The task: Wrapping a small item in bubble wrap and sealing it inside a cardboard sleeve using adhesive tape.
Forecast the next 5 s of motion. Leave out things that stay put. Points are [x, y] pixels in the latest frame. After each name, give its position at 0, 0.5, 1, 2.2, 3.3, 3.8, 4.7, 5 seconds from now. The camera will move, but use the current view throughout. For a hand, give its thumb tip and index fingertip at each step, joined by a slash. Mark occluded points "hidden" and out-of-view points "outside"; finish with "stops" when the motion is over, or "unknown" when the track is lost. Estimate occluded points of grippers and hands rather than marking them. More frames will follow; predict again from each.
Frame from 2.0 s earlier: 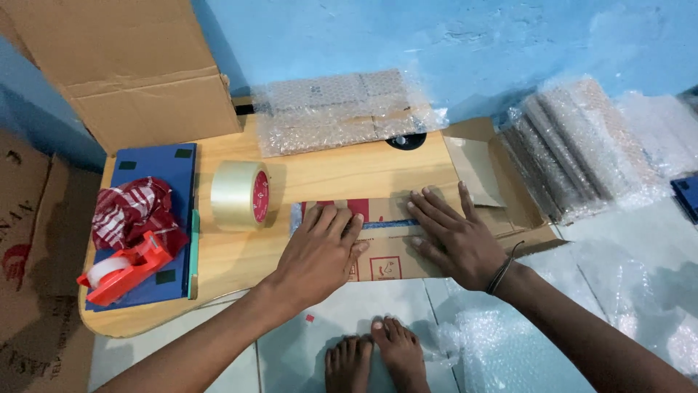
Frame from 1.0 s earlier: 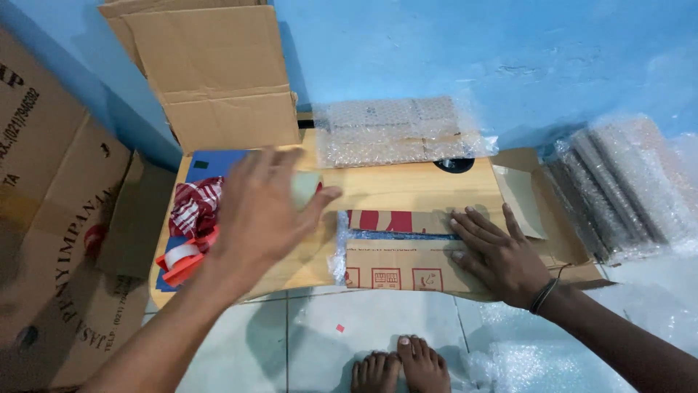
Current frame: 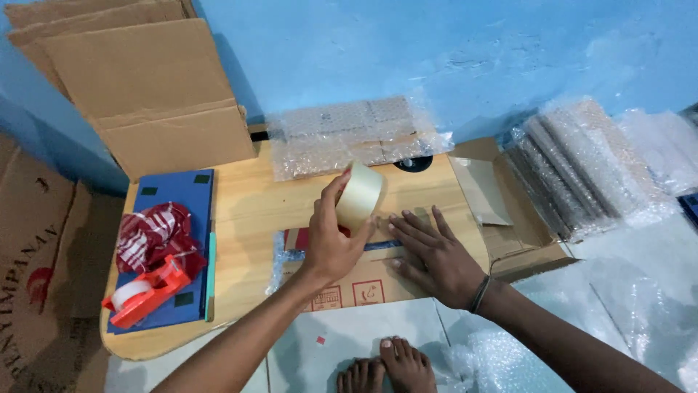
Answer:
clear packing tape roll with red core: [359, 198] [353, 196] [364, 198] [378, 197] stops
left hand: [377, 219]/[348, 169] [372, 227]/[336, 182] [384, 239]/[365, 205] [361, 234]/[375, 221] stops
right hand: [391, 264]/[386, 227] [406, 189]/[404, 200] [384, 186]/[372, 194] [393, 190]/[383, 207] [407, 199]/[389, 207] [409, 200]/[393, 214] [408, 203]/[394, 210] [416, 198]/[403, 207]

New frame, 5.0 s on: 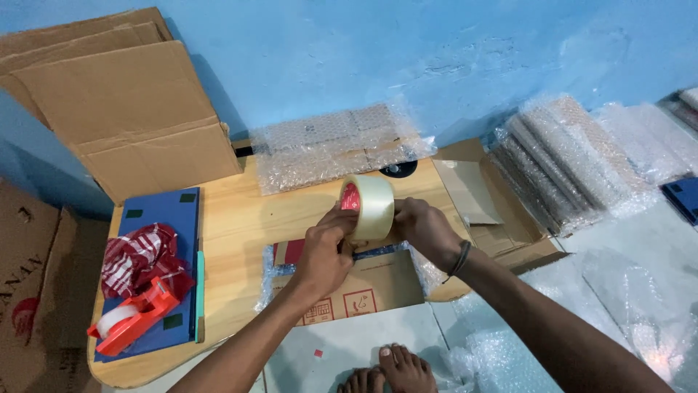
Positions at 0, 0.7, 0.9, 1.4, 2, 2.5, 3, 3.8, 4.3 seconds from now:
clear packing tape roll with red core: [368, 206] [366, 203] [365, 202] [367, 203] [367, 205] [368, 207] [371, 209] [340, 185] [340, 186]
left hand: [348, 239]/[362, 231] [351, 236]/[363, 226] [351, 236]/[361, 226] [349, 240]/[362, 225] [350, 241]/[362, 227] [350, 242]/[364, 227] [349, 246]/[363, 227] [326, 224]/[339, 209] [326, 223]/[337, 210]
right hand: [401, 205]/[389, 215] [400, 205]/[394, 197] [397, 207]/[397, 201] [397, 207]/[398, 206] [398, 211]/[402, 219] [401, 220]/[403, 230] [398, 231]/[399, 239] [372, 223]/[391, 186] [360, 201]/[364, 186]

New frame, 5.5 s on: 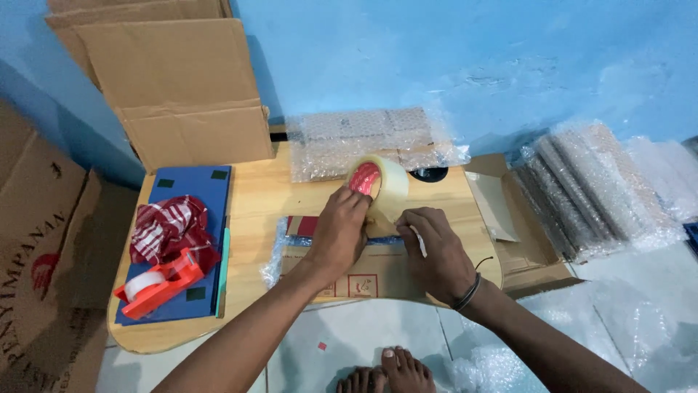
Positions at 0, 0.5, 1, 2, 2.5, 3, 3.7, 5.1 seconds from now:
clear packing tape roll with red core: [378, 188] [368, 187] [371, 194] [348, 210] [335, 218] [305, 233] [294, 229] [291, 224]
red-printed cardboard sleeve around bubble-wrapped item: [360, 260] [361, 262] [367, 259] [355, 265] [353, 266] [355, 263] [340, 260] [351, 262]
left hand: [368, 216]/[375, 199] [365, 219]/[370, 205] [362, 222]/[368, 207] [369, 214]/[341, 220] [353, 215]/[329, 220] [339, 219]/[312, 226] [328, 210]/[307, 216] [317, 217]/[283, 232]
right hand: [403, 225]/[398, 221] [414, 217]/[411, 215] [409, 218]/[406, 214] [416, 216]/[416, 212] [407, 218]/[408, 213] [401, 219]/[402, 214] [336, 230]/[381, 207] [353, 262]/[377, 203]

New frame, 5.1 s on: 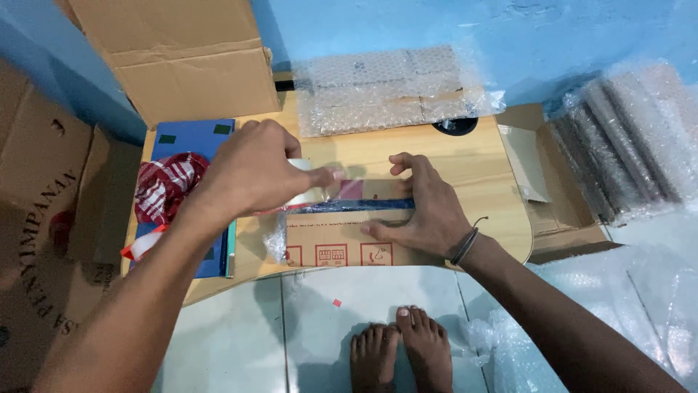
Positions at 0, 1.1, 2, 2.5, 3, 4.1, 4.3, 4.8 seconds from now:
clear packing tape roll with red core: [298, 183] [377, 194] [392, 195] [384, 198] [406, 194] [410, 201] [409, 203] [417, 194]
red-printed cardboard sleeve around bubble-wrapped item: [364, 224] [380, 237] [389, 227] stops
left hand: [326, 176]/[288, 192] [355, 174]/[359, 168] [393, 178]/[376, 185] [423, 184]/[375, 164] [434, 186]/[390, 183] [432, 196]/[400, 203] stops
right hand: [366, 224]/[394, 159] [400, 235]/[435, 188] [440, 194]/[435, 204] [442, 198]/[447, 208] [441, 198]/[444, 199] [440, 205]/[448, 214] [437, 209]/[454, 198] [436, 204]/[438, 194]

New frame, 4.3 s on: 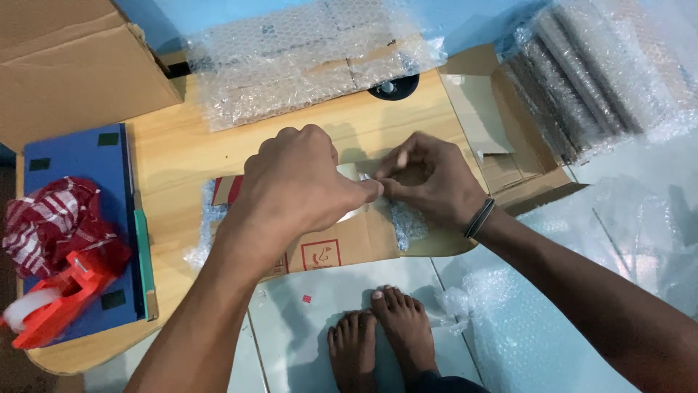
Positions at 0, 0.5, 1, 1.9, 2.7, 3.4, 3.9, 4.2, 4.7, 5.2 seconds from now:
clear packing tape roll with red core: [344, 191] [344, 185] [345, 184] [343, 187] [337, 190] [258, 218] [238, 214] [214, 225] [209, 231] [211, 232]
red-printed cardboard sleeve around bubble-wrapped item: [314, 237] [313, 233] [316, 234] [314, 235] [309, 236] [300, 241] [293, 236] [286, 235] [277, 233] [265, 233]
left hand: [363, 183]/[326, 199] [362, 182]/[324, 203] [360, 184]/[320, 203] [357, 184]/[319, 202] [366, 190]/[316, 199] [304, 204]/[266, 178] [269, 192]/[234, 219] [254, 202]/[225, 203] [246, 202]/[219, 196] [234, 202]/[221, 199]
right hand: [379, 189]/[396, 174] [377, 185]/[378, 171] [383, 187]/[380, 171] [375, 181]/[379, 170] [381, 210]/[373, 179] [372, 215]/[373, 186] [373, 213]/[372, 188] [378, 205]/[377, 183] [348, 201]/[367, 177] [348, 209]/[326, 191]

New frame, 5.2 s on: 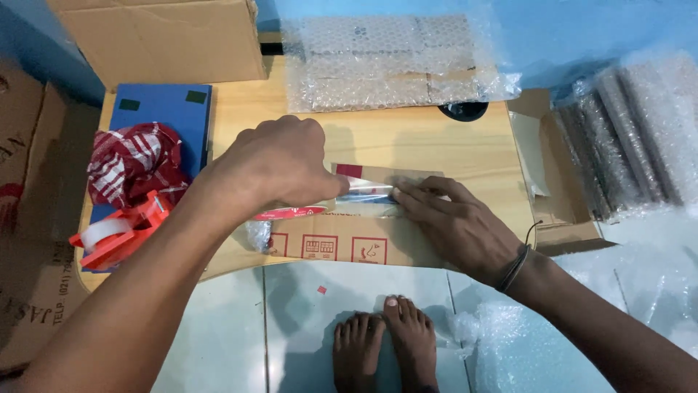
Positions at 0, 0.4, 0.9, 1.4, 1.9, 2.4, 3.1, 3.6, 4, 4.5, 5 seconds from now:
clear packing tape roll with red core: [291, 205] [293, 208] [295, 208] [295, 188] [307, 197] [316, 202] [258, 201] [257, 202] [259, 200] [248, 187] [254, 194]
red-printed cardboard sleeve around bubble-wrapped item: [361, 217] [358, 216] [360, 217] [358, 216] [358, 219] [363, 220] [355, 219] [346, 214] [329, 218] [331, 212] [336, 214]
left hand: [324, 183]/[303, 177] [329, 188]/[305, 178] [331, 192]/[316, 180] [317, 158]/[283, 178] [350, 176]/[298, 187] [350, 184]/[323, 187] [291, 184]/[274, 193] [294, 185]/[278, 171] [296, 181]/[275, 170] [280, 160]/[259, 183] [288, 161]/[264, 186]
right hand: [414, 215]/[395, 193] [406, 243]/[394, 197] [378, 212]/[378, 189] [383, 211]/[360, 184] [382, 213]/[361, 185] [385, 216]/[362, 185] [386, 214]/[362, 187] [350, 208]/[346, 175] [324, 199]/[319, 163] [328, 186]/[322, 158] [314, 222]/[308, 199]

